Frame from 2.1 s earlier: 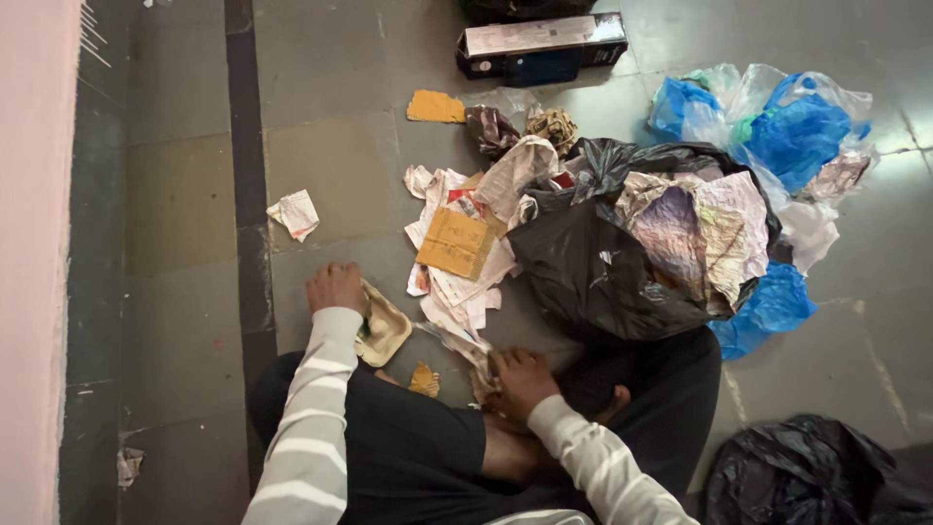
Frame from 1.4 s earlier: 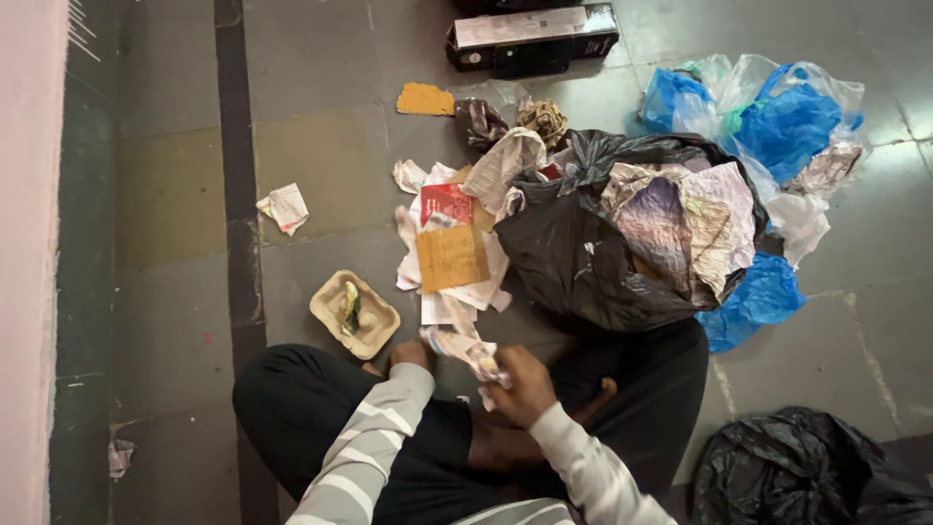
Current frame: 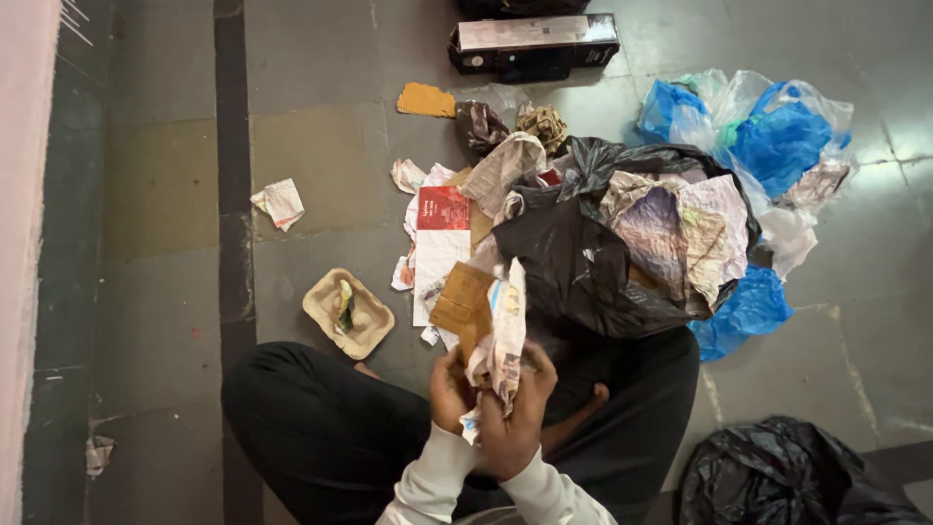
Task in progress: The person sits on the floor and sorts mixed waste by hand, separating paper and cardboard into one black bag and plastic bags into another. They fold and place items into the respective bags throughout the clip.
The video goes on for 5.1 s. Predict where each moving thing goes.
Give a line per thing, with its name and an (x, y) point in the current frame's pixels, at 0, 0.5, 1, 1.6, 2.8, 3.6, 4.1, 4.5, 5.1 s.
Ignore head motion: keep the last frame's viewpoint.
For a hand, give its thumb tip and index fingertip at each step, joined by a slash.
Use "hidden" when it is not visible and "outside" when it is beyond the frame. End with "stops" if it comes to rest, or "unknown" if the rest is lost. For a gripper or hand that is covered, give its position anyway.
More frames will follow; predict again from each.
crumpled printed paper strip: (500, 343) (476, 364) (467, 368) (501, 373) (602, 272) hidden hidden hidden hidden
small crumpled white paper: (277, 203) (277, 203) (277, 203) (277, 203) (277, 203) (277, 203) (277, 203) (277, 203) (295, 184)
crumpled stained paper sheet: (668, 230) (668, 230) (668, 230) (668, 230) (668, 230) (636, 238) stops
filled black garbage bag: (580, 267) (580, 267) (580, 267) (580, 267) (557, 253) (545, 259) stops
left hand: (450, 349)/(477, 336) (457, 341)/(478, 326) (435, 320)/(424, 286) (475, 329)/(482, 307) (574, 296)/(543, 256) (549, 315)/(525, 280) (548, 318)/(518, 284) (354, 218)/(330, 206) (320, 220)/(310, 206)
right hand: (494, 392)/(506, 354) (477, 379)/(489, 361) (493, 352)/(490, 369) (517, 348)/(499, 322) (635, 253)/(637, 233) (572, 282)/(575, 276) (601, 296)/(607, 291) (539, 341)/(541, 330) (495, 316)/(497, 306)

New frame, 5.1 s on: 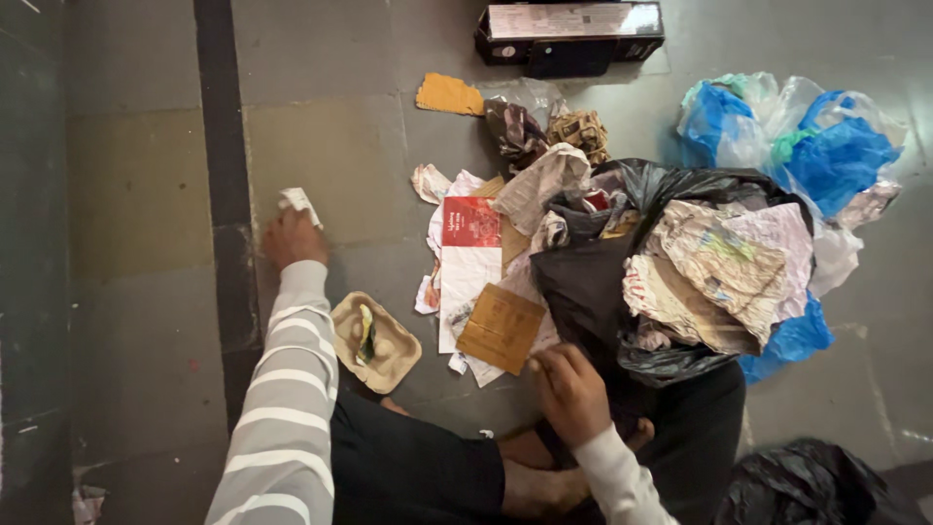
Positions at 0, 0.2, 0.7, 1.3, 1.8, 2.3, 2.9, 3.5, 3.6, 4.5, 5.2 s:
square brown cardboard piece: (500, 328) (500, 328) (500, 328) (500, 328) (500, 328) (495, 367) (500, 360) (500, 367) (494, 365) (673, 306) (673, 306)
small crumpled white paper: (297, 204) (349, 208) (361, 171) (368, 180) (363, 223) (457, 323) (481, 366) (483, 393) (485, 399) (706, 299) (706, 299)
torn orange cardboard piece: (449, 95) (449, 95) (429, 92) (406, 198) (483, 251) hidden hidden hidden hidden hidden hidden
flat folded newspaper piece: hidden hidden hidden hidden hidden (585, 456) (585, 456) (585, 456) (585, 456) (585, 456) (512, 385)
left hand: (319, 229)/(307, 214) (347, 224)/(348, 220) (367, 204)/(363, 174) (368, 207)/(371, 182) (365, 232)/(356, 209) (448, 323)/(441, 301) (477, 362)/(471, 348) (480, 398)/(458, 358) (484, 406)/(440, 365) (486, 393)/(460, 334) (476, 361)/(472, 344)
right hand: (533, 365)/(536, 354) (487, 284)/(490, 275) (427, 128)/(443, 89) (411, 223)/(408, 215) (492, 271)/(493, 265) (513, 365)/(520, 352) (497, 360)/(520, 341) (470, 380)/(485, 346) (468, 376)/(488, 342) (695, 339)/(746, 345) (495, 386)/(526, 344)

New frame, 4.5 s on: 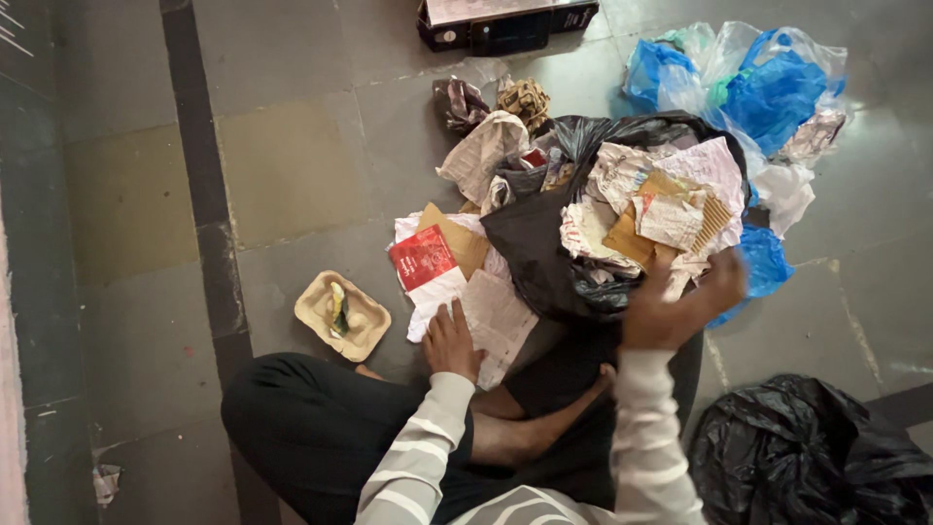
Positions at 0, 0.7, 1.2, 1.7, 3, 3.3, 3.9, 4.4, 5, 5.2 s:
red and white leaflet: (430, 277) (430, 277) (440, 305) (441, 303) (487, 281) (615, 220) (647, 205) (630, 219) (653, 230) (653, 230)
flat folded newspaper piece: (496, 321) (483, 304) (485, 273) (681, 216) (708, 195) stops
corrugated cardboard with white sheet: (459, 241) (459, 241) (459, 241) (459, 241) (459, 241) (459, 241) (448, 282) (446, 295) (448, 293) (461, 294)
left hand: (484, 351)/(453, 296) (472, 323)/(468, 309) (436, 307)/(439, 308) (446, 323)/(408, 311) (428, 307)/(435, 309) (455, 316)/(440, 302) (464, 326)/(457, 307) (477, 330)/(471, 326) (447, 309)/(445, 311) (455, 297)/(438, 275)
right hand: (663, 259)/(709, 257) (491, 341)/(517, 301) (507, 324)/(496, 304) (650, 253)/(687, 229) (526, 322)/(519, 312) (646, 253)/(680, 241) (668, 258)/(718, 233) (623, 246)/(635, 228) (587, 304)/(587, 305) (496, 348)/(501, 323)

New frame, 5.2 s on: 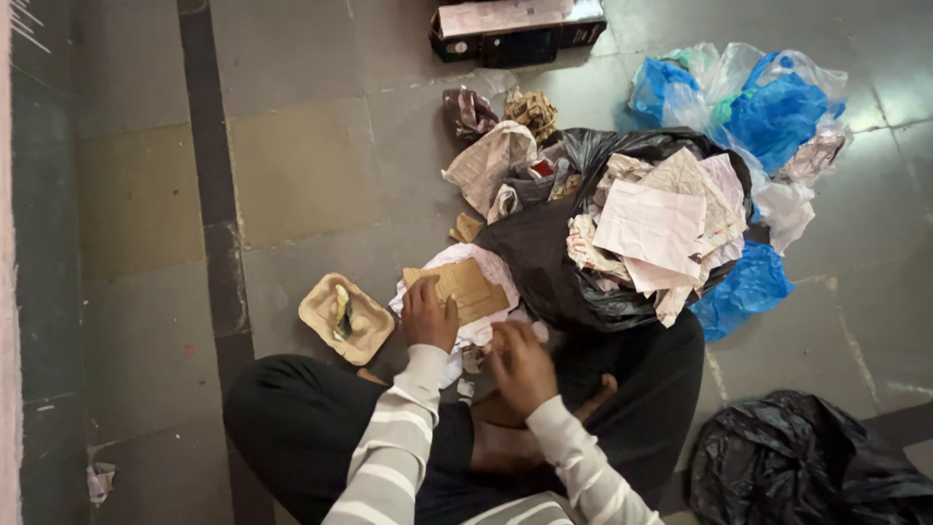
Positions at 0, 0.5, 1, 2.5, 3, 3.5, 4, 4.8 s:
corrugated cardboard with white sheet: (461, 290) (485, 314) (475, 321) (704, 217) (679, 197) (657, 182) stops
bunch of paper and cardboard scraps: hidden hidden hidden (475, 341) (482, 329) (486, 324) (448, 327) (436, 314)
left hand: (452, 299)/(436, 278) (469, 318)/(447, 291) (450, 326)/(435, 326) (412, 339)/(423, 333) (476, 329)/(432, 302) (476, 327)/(457, 298) (425, 326)/(410, 309) (424, 325)/(415, 321)
right hand: (492, 349)/(497, 324) (501, 326)/(520, 311) (496, 332)/(510, 318) (698, 228)/(765, 215) (654, 266)/(672, 248) (608, 305)/(612, 303) (488, 353)/(502, 312) (453, 295)/(457, 269)

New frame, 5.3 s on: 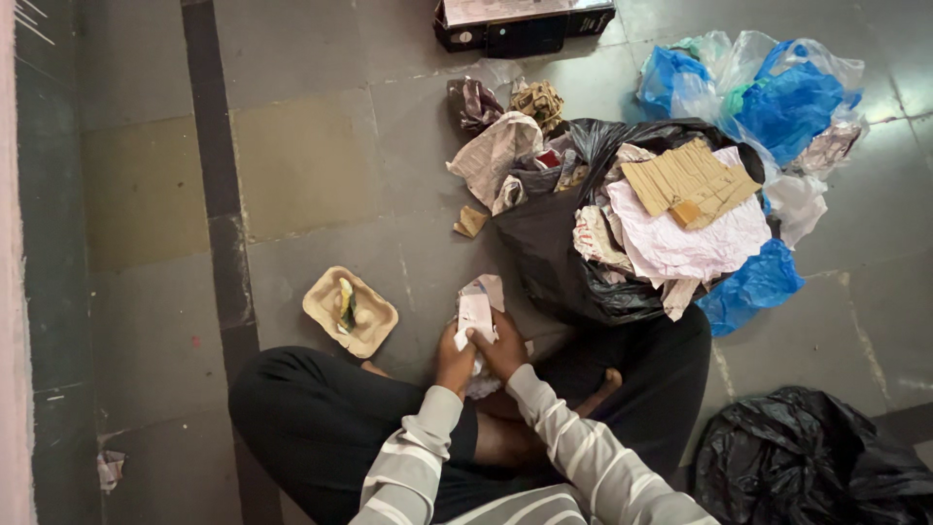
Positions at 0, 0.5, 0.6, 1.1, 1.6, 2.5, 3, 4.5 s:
bunch of paper and cardboard scraps: (478, 311) (480, 326) (483, 327) (536, 289) (668, 185) (643, 213) stops
small crumpled paper scrap: hidden hidden hidden (490, 376) (492, 374) (489, 353) hidden hidden
left hand: (475, 336)/(471, 318) (463, 319)/(466, 312) (470, 321)/(470, 312) (430, 316)/(450, 306) (505, 381)/(482, 353) (499, 348)/(491, 335) (511, 346)/(518, 327) (478, 322)/(474, 324)
right hand: (470, 335)/(478, 310) (469, 342)/(465, 336) (472, 341)/(467, 338) (524, 302)/(518, 288) (678, 211)/(688, 168) (622, 288)/(640, 272) (587, 303)/(587, 298) (478, 301)/(486, 278)

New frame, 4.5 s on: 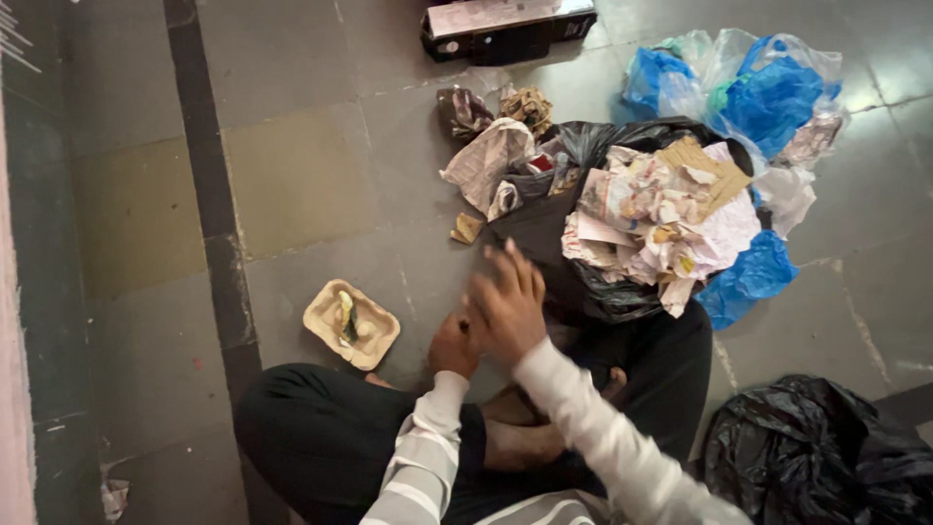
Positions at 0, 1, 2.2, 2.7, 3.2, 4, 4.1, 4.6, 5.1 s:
crumpled beige newspaper sheet: (485, 160) (445, 251) (478, 276) stops
small tan cardboard scrap: (466, 227) (466, 227) (430, 309) hidden hidden hidden hidden hidden hidden
crumpled wad of paper scraps: hidden hidden hidden (491, 323) (492, 360) (500, 342) (501, 339) (572, 354) (619, 208)
left hand: (471, 323)/(467, 325) (480, 317)/(471, 313) (473, 318)/(423, 305) (479, 329)/(470, 292) (473, 369)/(481, 357) (486, 350)/(481, 342) (493, 356)/(496, 351) (487, 316)/(481, 304) (556, 238)/(535, 209)
right hand: (469, 303)/(475, 280) (444, 293)/(448, 282) (501, 368)/(494, 352) (495, 404)/(485, 393) (509, 357)/(492, 325) (508, 379)/(486, 337) (508, 377)/(487, 343) (562, 380)/(567, 356) (585, 238)/(615, 188)

